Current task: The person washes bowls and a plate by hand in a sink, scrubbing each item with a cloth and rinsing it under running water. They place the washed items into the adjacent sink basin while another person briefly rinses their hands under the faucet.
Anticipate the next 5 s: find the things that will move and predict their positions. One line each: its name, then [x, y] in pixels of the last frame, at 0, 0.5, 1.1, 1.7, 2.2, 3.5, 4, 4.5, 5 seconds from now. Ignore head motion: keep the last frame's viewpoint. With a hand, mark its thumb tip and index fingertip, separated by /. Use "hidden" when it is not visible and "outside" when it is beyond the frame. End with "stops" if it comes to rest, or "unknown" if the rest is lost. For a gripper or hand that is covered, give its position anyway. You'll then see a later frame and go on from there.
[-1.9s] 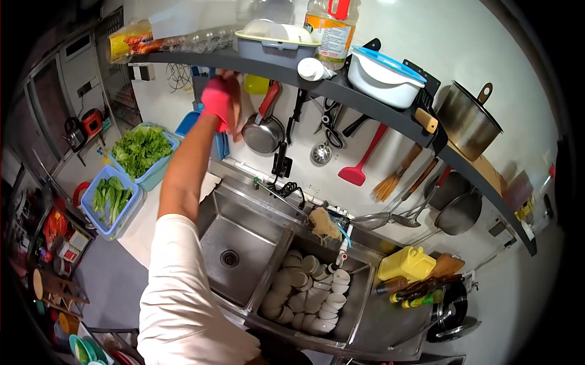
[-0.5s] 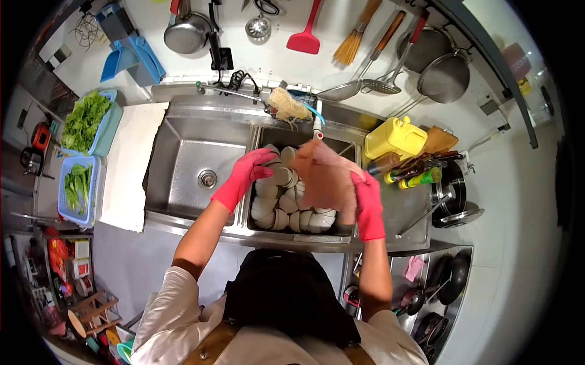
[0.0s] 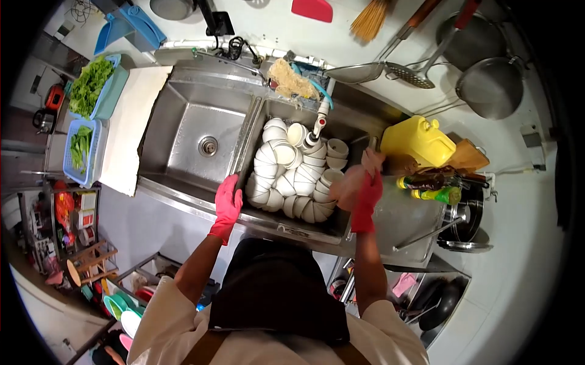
pink-orange dishcloth: [353, 182] [287, 160] [279, 174] [285, 164] [283, 163] [302, 187] [305, 185] [312, 183] [328, 172]
right hand: [369, 174]/[374, 167] [284, 170]/[283, 163] [285, 159]/[285, 158] [278, 165]/[277, 162] [280, 169]/[284, 170] [313, 185]/[306, 179] [318, 182]/[307, 173] [320, 181]/[312, 169] [317, 206]/[317, 184]

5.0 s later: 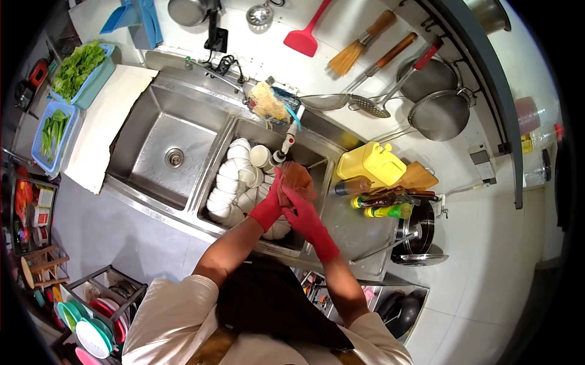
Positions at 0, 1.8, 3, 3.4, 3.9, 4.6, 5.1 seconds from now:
pink-orange dishcloth: [296, 182] [365, 160] [366, 161] [305, 188] [275, 188] [269, 207] [288, 221]
left hand: [284, 175]/[305, 172] [365, 147]/[371, 151] [375, 166]/[374, 160] [303, 181]/[311, 180] [278, 194]/[273, 191] [261, 196]/[264, 195] [243, 208]/[242, 209]
right hand: [287, 210]/[287, 190] [378, 139]/[377, 140] [388, 141]/[388, 137] [318, 178]/[314, 177] [276, 182]/[278, 187] [279, 202]/[275, 202] [292, 216]/[291, 214]

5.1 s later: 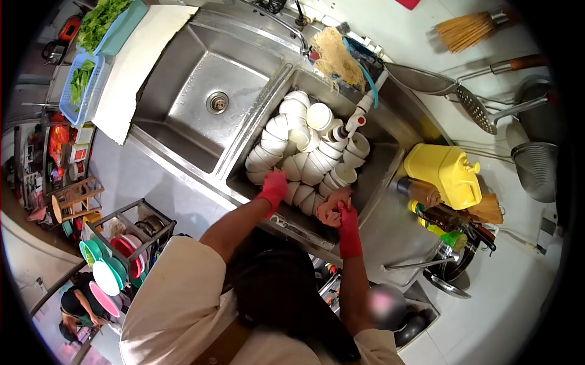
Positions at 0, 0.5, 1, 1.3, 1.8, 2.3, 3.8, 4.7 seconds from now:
pink-orange dishcloth: [333, 207] [333, 210] [335, 205] [332, 212] [334, 210] [333, 217] [309, 164] [321, 170]
left hand: [285, 178]/[283, 178] [277, 178]/[275, 174] [303, 178]/[292, 157] [303, 175]/[294, 150] [306, 168]/[290, 152] [305, 160]/[299, 157] [307, 163]/[306, 160] [310, 168]/[314, 169]
right hand: [339, 204]/[338, 200] [342, 209]/[340, 208] [343, 207]/[342, 204] [339, 213]/[339, 211] [340, 213]/[340, 211] [340, 219]/[340, 215] [295, 175]/[299, 171] [313, 185]/[315, 181]

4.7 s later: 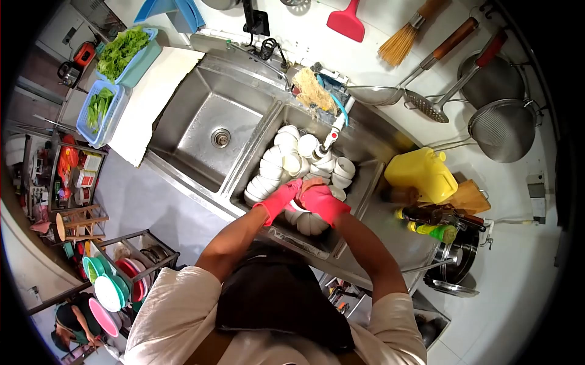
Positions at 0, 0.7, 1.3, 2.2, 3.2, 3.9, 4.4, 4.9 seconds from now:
pink-orange dishcloth: [310, 186] [310, 193] [316, 197] [315, 188] [325, 192] [315, 174] [300, 197] [304, 189]
small white bowl: [298, 203] [306, 205] [307, 189] [304, 205] [304, 189] [300, 185] [297, 205] [293, 199]
left hand: [300, 182]/[304, 185] [305, 188]/[310, 183] [299, 184]/[302, 177] [310, 207]/[314, 201] [301, 182]/[299, 176] [300, 188]/[292, 174] [298, 183]/[298, 183] [292, 182]/[288, 181]
right hand: [304, 199]/[306, 196] [309, 193]/[307, 190] [313, 189]/[313, 186] [308, 191]/[310, 185] [320, 187]/[320, 184] [315, 182]/[318, 181] [294, 197]/[297, 195] [308, 191]/[307, 190]

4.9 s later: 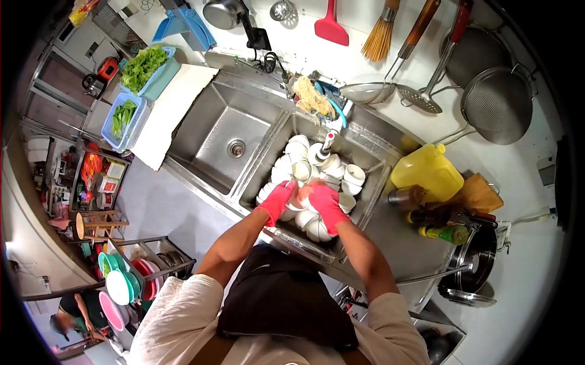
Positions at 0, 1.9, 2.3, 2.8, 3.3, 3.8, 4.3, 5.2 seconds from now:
pink-orange dishcloth: [308, 192] [288, 186] [294, 198] [313, 212] [322, 222] [322, 206] [304, 176] [284, 177]
small white bowl: [296, 200] [237, 160] [238, 175] stops
small white bowl: hidden hidden hidden [287, 205] [286, 207] [299, 193] [290, 177] [277, 185]
left hand: [295, 184]/[293, 184] [231, 157]/[230, 157] [233, 166]/[233, 163] [287, 198]/[289, 199] [290, 202]/[286, 203] [297, 187]/[300, 184] [288, 171]/[284, 168] [282, 165]/[285, 171]
right hand: [312, 193]/[311, 192] [286, 184]/[288, 178] [296, 194]/[304, 191] [313, 211]/[320, 209] [323, 222]/[329, 220] [319, 208]/[326, 202] [297, 177]/[306, 169] [277, 187]/[278, 187]

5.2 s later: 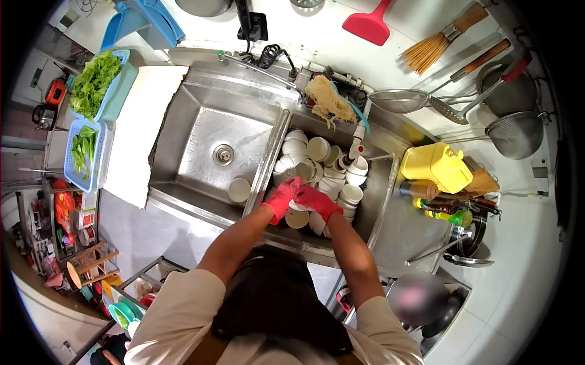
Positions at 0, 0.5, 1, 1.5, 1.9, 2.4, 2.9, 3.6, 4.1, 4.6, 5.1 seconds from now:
pink-orange dishcloth: [301, 190] [313, 179] [315, 202] [320, 201] [314, 212] [307, 190] [311, 184] [318, 174] [321, 185] [312, 190] [294, 177]
small white bowl: [297, 202] [303, 199] [312, 191] [312, 190] [312, 189] [315, 208] [321, 192] [297, 186] [296, 186] [289, 185] [301, 193]
left hand: [300, 180]/[300, 183] [300, 188]/[305, 186] [306, 183]/[308, 174] [306, 184]/[309, 173] [300, 183]/[299, 172] [315, 210]/[319, 207] [318, 182]/[310, 174] [293, 182]/[296, 180] [295, 194]/[302, 190] [292, 190]/[302, 191] [300, 192]/[303, 195]
right hand: [296, 202]/[295, 202] [313, 177]/[323, 170] [310, 202]/[313, 197] [318, 195]/[322, 192] [314, 199]/[320, 189] [318, 189]/[312, 184] [336, 189]/[323, 179] [309, 182]/[317, 172] [311, 190]/[316, 182] [312, 187]/[311, 181] [313, 173]/[304, 166]

